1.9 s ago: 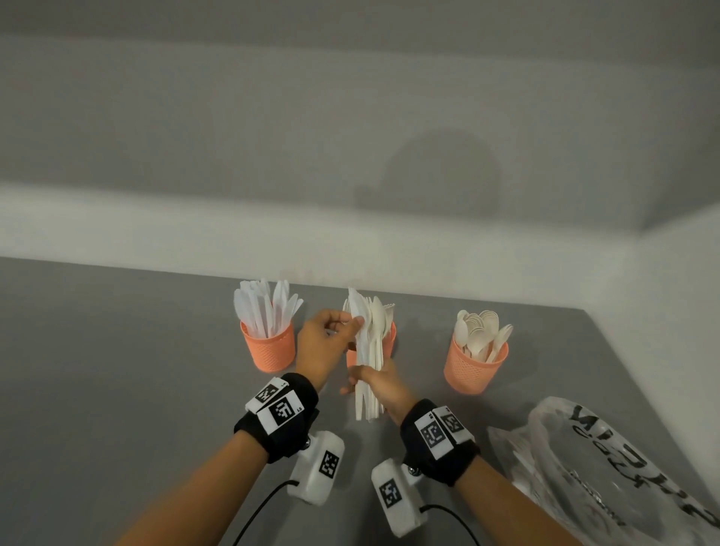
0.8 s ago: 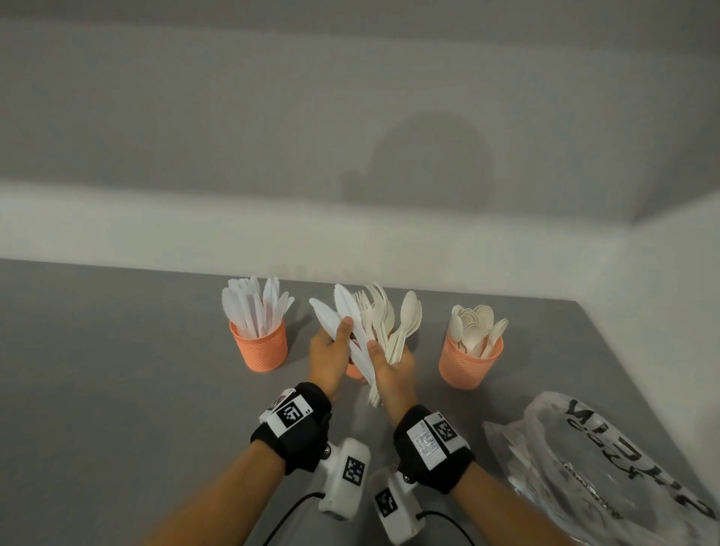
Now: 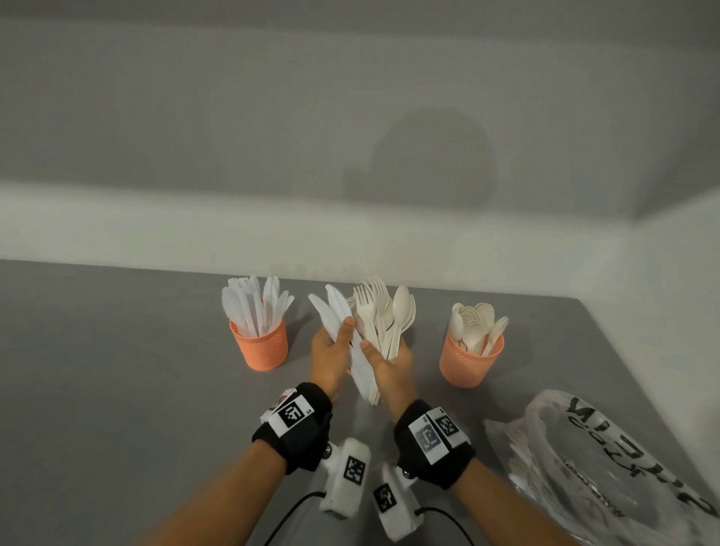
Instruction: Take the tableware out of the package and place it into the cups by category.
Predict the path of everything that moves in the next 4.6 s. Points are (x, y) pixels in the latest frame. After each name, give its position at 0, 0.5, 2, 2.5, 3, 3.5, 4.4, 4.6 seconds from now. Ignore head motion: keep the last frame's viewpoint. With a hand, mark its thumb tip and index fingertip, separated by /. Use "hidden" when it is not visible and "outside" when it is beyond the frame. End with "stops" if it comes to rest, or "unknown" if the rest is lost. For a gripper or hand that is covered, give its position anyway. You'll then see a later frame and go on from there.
bunch of white plastic cutlery: (385, 332) (382, 341) (359, 336) (372, 337) (395, 353) (397, 348) (391, 351) (398, 352)
bunch of white plastic knives: (349, 338) (239, 302) hidden hidden hidden hidden hidden hidden
left hand: (349, 317)/(359, 319) (251, 254)/(248, 286) (272, 283)/(257, 268) (352, 319)/(353, 345) (365, 307)/(362, 318) (360, 315)/(367, 320) (359, 310)/(371, 322) (349, 311)/(359, 321)
right hand: (364, 339)/(369, 322) (355, 339)/(356, 344) (342, 330)/(341, 344) (358, 328)/(343, 342) (384, 336)/(362, 346) (379, 339)/(364, 349) (374, 338)/(358, 351) (382, 334)/(372, 348)

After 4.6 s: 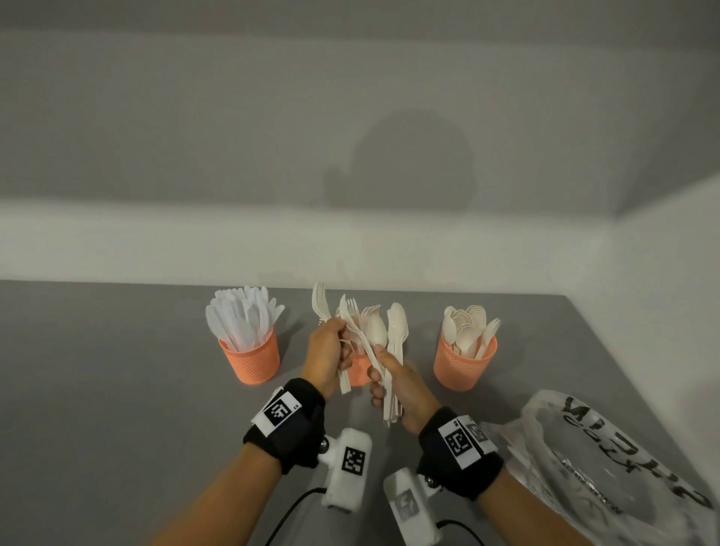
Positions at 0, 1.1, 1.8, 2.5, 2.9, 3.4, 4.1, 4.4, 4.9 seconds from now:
bunch of white plastic cutlery: (391, 360) (377, 370) (431, 362) (441, 362) (436, 362) (435, 363) (421, 359) stops
bunch of cream plastic forks: (334, 335) (351, 333) (346, 290) (371, 312) hidden hidden hidden hidden hidden
bunch of cream plastic forks: hidden hidden hidden hidden hidden hidden (397, 338) (390, 335) (389, 355)
left hand: (341, 321)/(351, 330) (385, 337)/(379, 336) (352, 281)/(363, 300) (380, 321)/(381, 282) (385, 314)/(380, 317) (375, 339)/(362, 328) (394, 328)/(390, 342) (373, 309)/(373, 312) (414, 326)/(408, 344)
right hand: (375, 343)/(365, 358) (353, 361)/(350, 387) (423, 340)/(414, 356) (439, 335)/(425, 357) (436, 334)/(422, 353) (438, 335)/(420, 356) (417, 339)/(393, 359) (425, 338)/(411, 356) (421, 332)/(402, 356)

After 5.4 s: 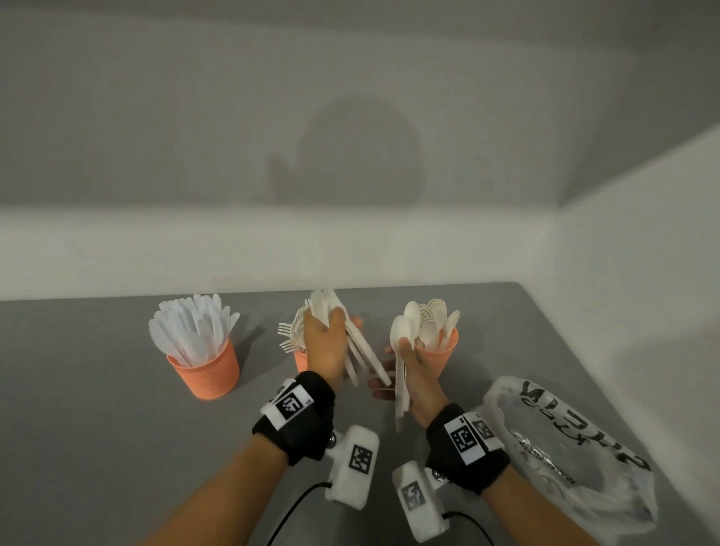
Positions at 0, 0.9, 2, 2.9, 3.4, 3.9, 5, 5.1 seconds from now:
bunch of white plastic cutlery: (402, 366) (401, 359) (398, 359) (393, 357) (392, 356) (386, 358) (445, 320) (453, 313)
bunch of cream plastic forks: (347, 333) (322, 306) (332, 319) hidden hidden hidden hidden hidden
left hand: (338, 311)/(338, 312) (324, 290)/(316, 275) (340, 302)/(337, 307) (334, 296)/(330, 296) (330, 314)/(318, 307) (357, 316)/(348, 306) (428, 274)/(429, 272) (440, 267)/(440, 266)
right hand: (398, 335)/(378, 352) (403, 329)/(381, 350) (398, 331)/(378, 352) (392, 331)/(372, 353) (391, 332)/(372, 353) (388, 330)/(361, 349) (498, 378)/(488, 377) (527, 394)/(517, 392)

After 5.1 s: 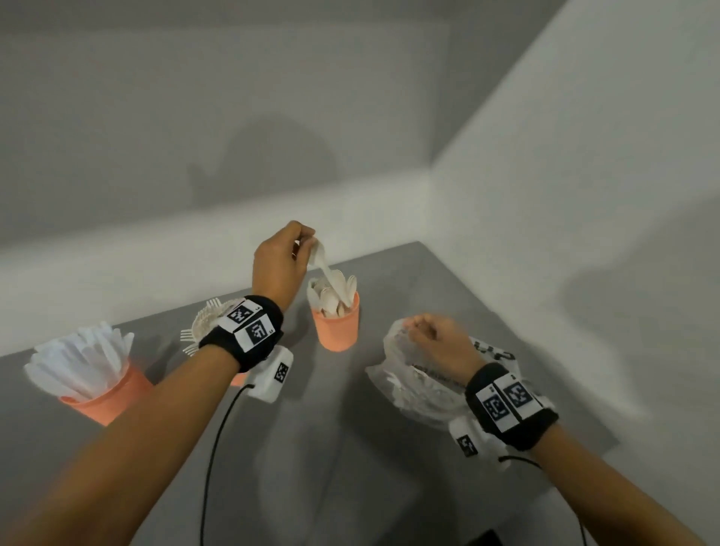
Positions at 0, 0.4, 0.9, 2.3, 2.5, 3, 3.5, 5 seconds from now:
bunch of white plastic cutlery: (332, 276) (340, 289) hidden hidden hidden hidden hidden hidden
clear printed plastic bag: (436, 377) (442, 378) (441, 380) (426, 387) (425, 387) (428, 372) (429, 350) (429, 350)
bunch of white plastic cutlery: hidden hidden hidden (423, 373) (422, 380) (456, 309) (404, 294) (193, 382)
left hand: (309, 238)/(310, 236) (335, 270)/(332, 270) (368, 301)/(345, 275) (390, 387)/(382, 360) (392, 384)/(387, 355) (397, 365)/(394, 331) (334, 325)/(349, 327) (199, 335)/(206, 354)
right hand: (411, 328)/(404, 329) (441, 385)/(433, 366) (427, 384)/(426, 373) (431, 389)/(422, 378) (425, 391)/(416, 384) (437, 314)/(439, 318) (380, 278)/(379, 277) (170, 410)/(174, 417)

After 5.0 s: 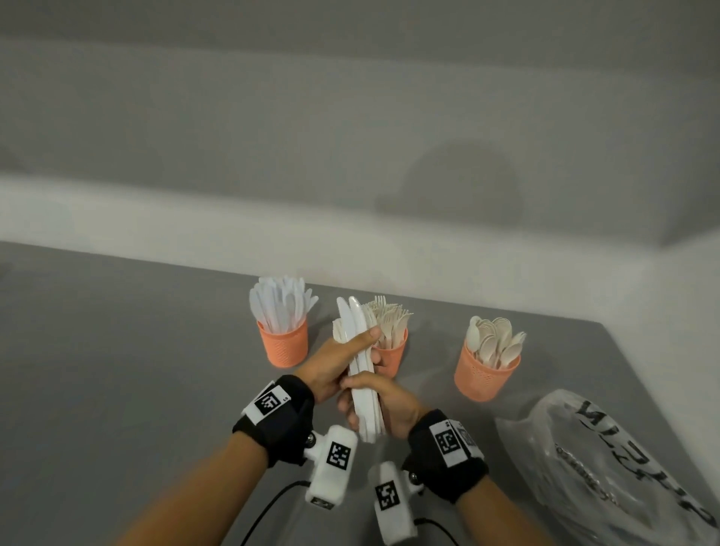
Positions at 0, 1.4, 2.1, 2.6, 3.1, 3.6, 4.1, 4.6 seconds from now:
bunch of white plastic cutlery: (361, 366) (371, 355) (365, 354) (352, 357) (361, 362) (366, 362) (372, 359) (378, 344)
white plastic knife: hidden (287, 258) (275, 302) hidden hidden hidden hidden hidden
white plastic knife: hidden hidden hidden (333, 313) (290, 246) (265, 288) hidden hidden
left hand: (381, 329)/(378, 347) (261, 205)/(260, 192) (274, 299)/(273, 297) (336, 304)/(333, 312) (257, 203)/(257, 201) (252, 264)/(250, 257) (277, 293)/(273, 281) (372, 334)/(372, 348)
right hand: (337, 379)/(338, 387) (354, 345)/(353, 363) (352, 344)/(333, 357) (338, 350)/(323, 352) (346, 354)/(334, 365) (357, 348)/(339, 362) (369, 342)/(349, 356) (370, 350)/(359, 355)

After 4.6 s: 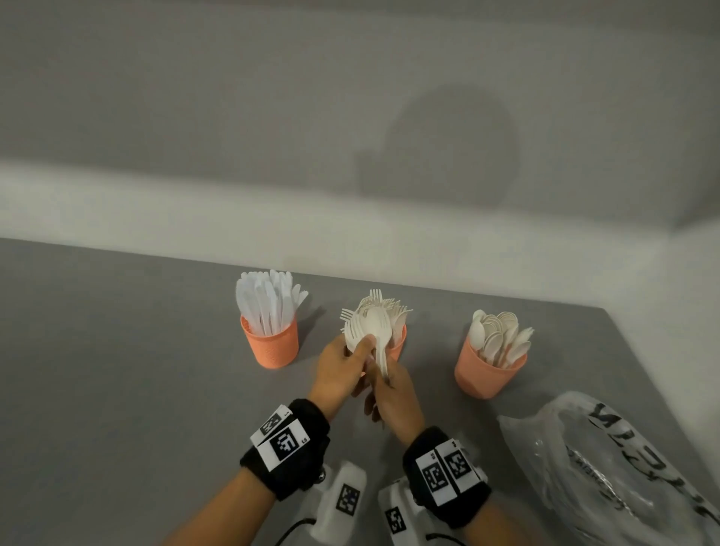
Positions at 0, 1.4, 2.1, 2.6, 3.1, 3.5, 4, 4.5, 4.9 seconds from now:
bunch of white plastic cutlery: (376, 349) (395, 355) (406, 382) (425, 398) (546, 330) (533, 343) (538, 334) (508, 339) hidden
bunch of cream plastic forks: (354, 338) (355, 380) (350, 368) (401, 346) (371, 299) (388, 294) (383, 307) (396, 320) hidden
left hand: (370, 338)/(370, 354) (366, 339)/(377, 354) (396, 346)/(394, 346) (434, 351)/(425, 347) (376, 286)/(389, 280) (396, 273)/(406, 279) (389, 282)/(393, 294) (400, 310)/(394, 313) (401, 308)/(383, 284)
right hand: (367, 356)/(355, 361) (389, 358)/(381, 360) (411, 349)/(390, 376) (415, 355)/(401, 344) (558, 319)/(561, 301) (543, 322)/(542, 321) (556, 319)/(553, 313) (508, 345)/(499, 321) (481, 320)/(500, 301)

